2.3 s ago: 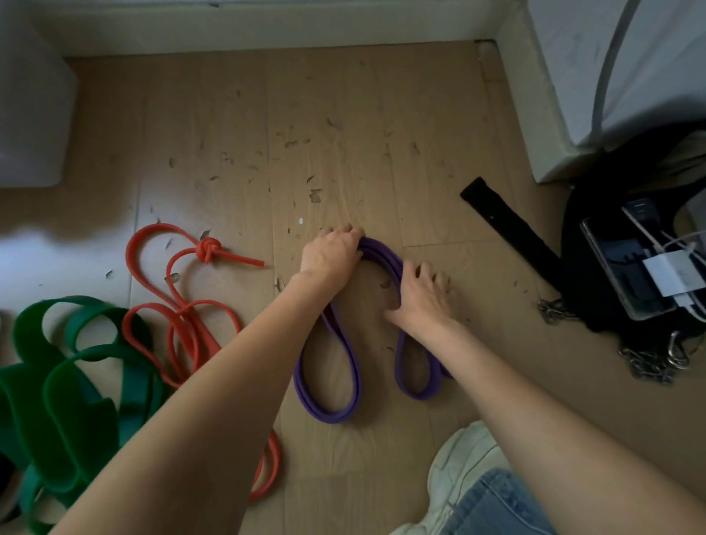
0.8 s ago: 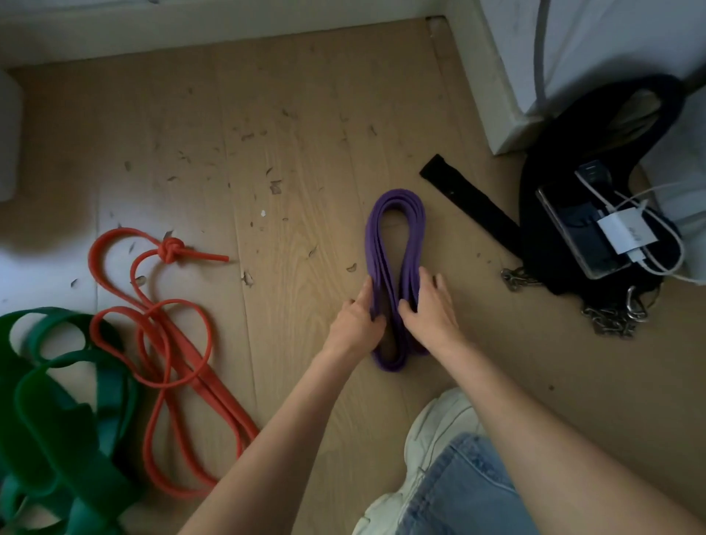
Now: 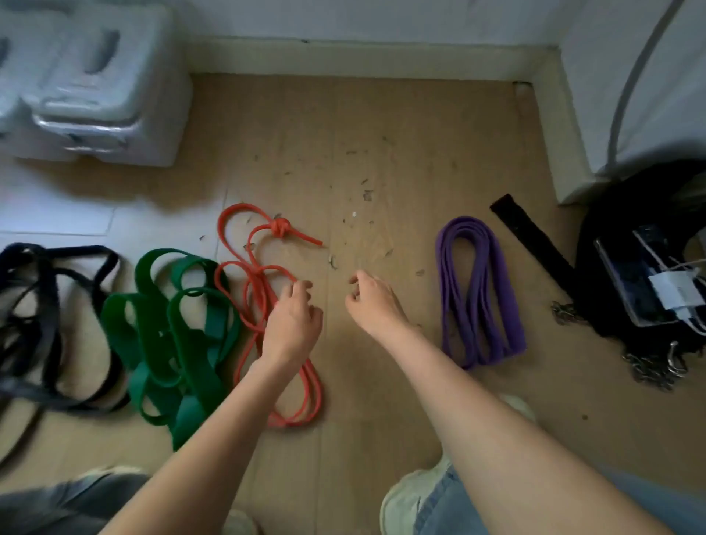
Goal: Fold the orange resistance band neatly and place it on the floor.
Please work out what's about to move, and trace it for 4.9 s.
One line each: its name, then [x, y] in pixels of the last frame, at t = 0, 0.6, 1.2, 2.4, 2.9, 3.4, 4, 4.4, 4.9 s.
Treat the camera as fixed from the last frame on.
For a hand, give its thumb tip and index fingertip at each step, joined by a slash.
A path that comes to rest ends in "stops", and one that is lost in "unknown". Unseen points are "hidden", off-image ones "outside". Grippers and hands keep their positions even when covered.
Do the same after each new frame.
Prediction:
orange knotted resistance band: [265, 303] [297, 307] [232, 281] [218, 288] [201, 418] [153, 321] [7, 193] [106, 422] [21, 155]
left hand: [311, 305]/[307, 283] [252, 364]/[246, 332] [180, 146]/[150, 145] [11, 279]/[47, 202] unknown
right hand: [349, 292]/[349, 279] [328, 337]/[344, 286] [95, 79]/outside unknown

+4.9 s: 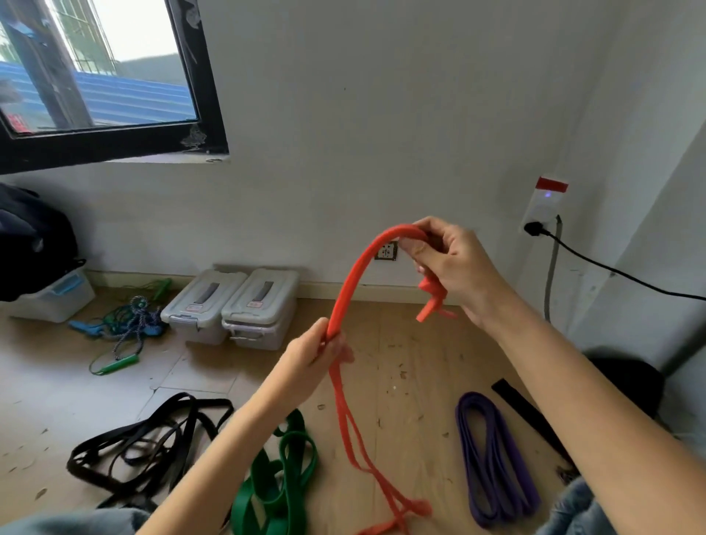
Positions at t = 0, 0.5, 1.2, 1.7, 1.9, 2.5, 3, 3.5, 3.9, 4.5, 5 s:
orange knotted resistance band: [344, 342] [298, 326] [351, 372] [366, 391] [368, 393] [369, 388] [369, 409] [352, 404] [364, 380] [353, 382] [365, 378]
left hand: [339, 338]/[343, 344] [315, 281]/[331, 293] [373, 293]/[357, 314] [352, 323]/[344, 337] [365, 328]/[354, 334] [373, 299]/[367, 319] [376, 299]/[371, 325] [390, 329]/[392, 322] [385, 322]/[392, 323] [385, 337]/[383, 343] [394, 351]/[385, 353]
right hand: [397, 237]/[397, 243] [397, 317]/[383, 304] [375, 336]/[364, 324] [401, 343]/[391, 337] [378, 311]/[366, 317] [412, 306]/[400, 313] [381, 345]/[381, 336] [376, 291]/[367, 274] [372, 315]/[374, 300] [366, 284]/[364, 269] [363, 286]/[362, 285]

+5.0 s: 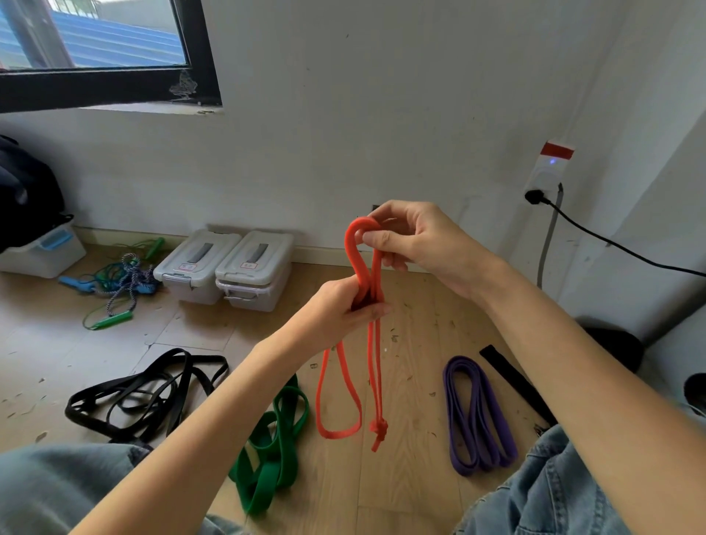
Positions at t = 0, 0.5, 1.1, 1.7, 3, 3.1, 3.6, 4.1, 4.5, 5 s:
orange knotted resistance band: [359, 329] [361, 323] [355, 380] [380, 315] [389, 412] [391, 412] [391, 408] [389, 409] stops
left hand: [388, 305]/[379, 306] [377, 316]/[378, 330] [393, 319]/[376, 344] [358, 319]/[354, 339] [377, 395]/[367, 397] [374, 392]/[368, 391] [368, 385]/[357, 380] [371, 390]/[360, 367] [357, 422]/[353, 418] [338, 429]/[334, 430]
right hand: [360, 236]/[358, 235] [390, 210]/[375, 201] [380, 350]/[362, 311] [410, 289]/[402, 292] [391, 395]/[393, 398] [395, 394]/[400, 396] [389, 376]/[392, 360] [385, 379]/[381, 357] [377, 382]/[368, 376] [356, 426]/[363, 419]

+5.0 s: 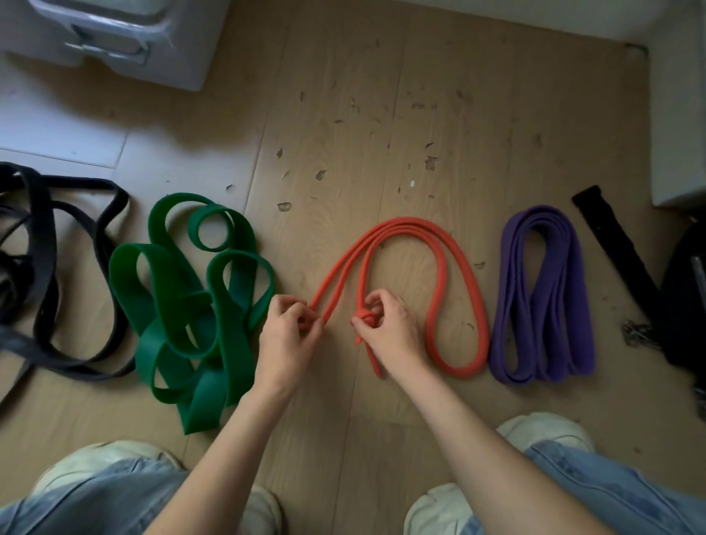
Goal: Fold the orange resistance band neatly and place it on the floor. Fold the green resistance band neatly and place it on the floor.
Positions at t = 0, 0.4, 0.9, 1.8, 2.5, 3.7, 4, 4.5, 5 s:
orange knotted resistance band: [403, 289] [401, 288] [414, 280] [414, 279] [398, 290] [385, 293] [382, 293] [382, 301] [382, 301]
green resistance band: [191, 309] [191, 309] [191, 309] [191, 309] [191, 309] [191, 309] [191, 309] [199, 297] [146, 301]
left hand: [323, 321]/[318, 321] [348, 293]/[317, 262] [368, 295]/[369, 258] [380, 303]/[359, 285] [392, 304]/[367, 296] [372, 321]/[367, 296] [354, 312]/[336, 301] [191, 344]/[181, 319] [132, 327]/[3, 241]
right hand: [354, 317]/[365, 303] [409, 288]/[412, 285] [426, 219]/[430, 207] [413, 279]/[469, 236] [397, 303]/[417, 274] [397, 306]/[403, 281] [414, 314]/[422, 303] [270, 306]/[289, 278] [45, 214]/outside

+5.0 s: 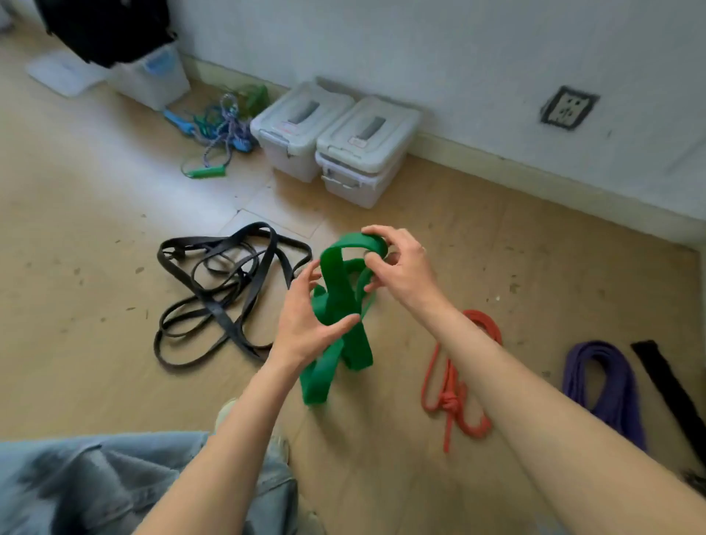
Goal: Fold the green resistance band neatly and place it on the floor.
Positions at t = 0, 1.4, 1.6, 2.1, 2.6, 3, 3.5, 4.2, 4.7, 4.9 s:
green resistance band: [340, 314] [346, 361] [387, 367] [465, 302] [407, 426] [481, 376] [399, 402] [490, 384] [431, 381] [399, 408]
left hand: [359, 318]/[321, 263] [465, 261]/[462, 242] [499, 270]/[473, 253] [442, 48]/[459, 24] [504, 292]/[508, 297] [432, 352]/[437, 343] [453, 315]/[460, 307] [405, 334]/[401, 304] [403, 394]/[415, 366] [421, 279]/[424, 249]
right hand: [365, 257]/[358, 234] [529, 324]/[527, 195] [500, 297]/[527, 292] [570, 432]/[525, 339] [470, 362]/[481, 281] [705, 302]/[697, 273] [427, 397]/[469, 341] [555, 331]/[570, 293] [549, 320]/[560, 309] [485, 425]/[489, 394]

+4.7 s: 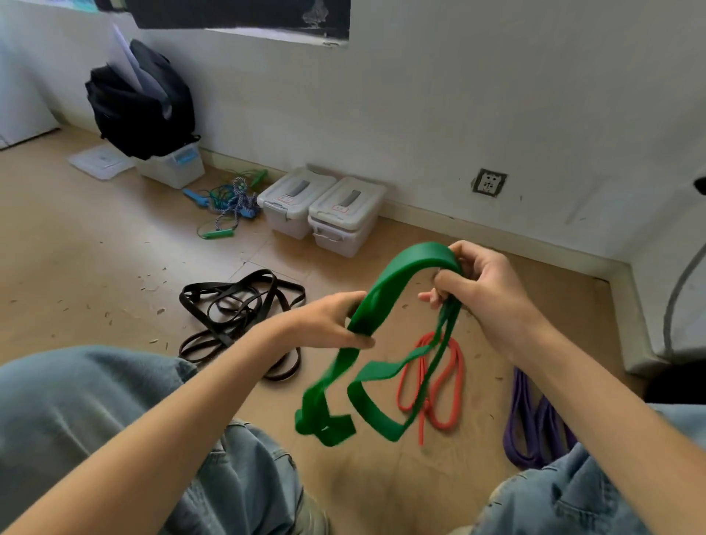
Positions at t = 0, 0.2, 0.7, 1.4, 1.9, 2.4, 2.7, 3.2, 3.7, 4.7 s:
green resistance band: [386, 336] [365, 342] [392, 356] [395, 364] [404, 357] [425, 343] [414, 340] [418, 349] [407, 352] [417, 358]
left hand: [370, 344]/[375, 325] [367, 259]/[367, 244] [386, 329]/[398, 312] [348, 282]/[367, 251] [364, 296]/[364, 286] [324, 306]/[320, 306] [333, 256]/[351, 266] [342, 286]/[328, 235] [340, 327]/[326, 318] [396, 328]/[402, 300]
right hand: [428, 276]/[428, 268] [402, 327]/[403, 313] [399, 282]/[406, 269] [402, 287]/[401, 278] [434, 279]/[430, 273] [483, 249]/[494, 256] [451, 272]/[456, 282] [454, 270]/[461, 282] [469, 259]/[474, 268] [406, 274]/[409, 261]

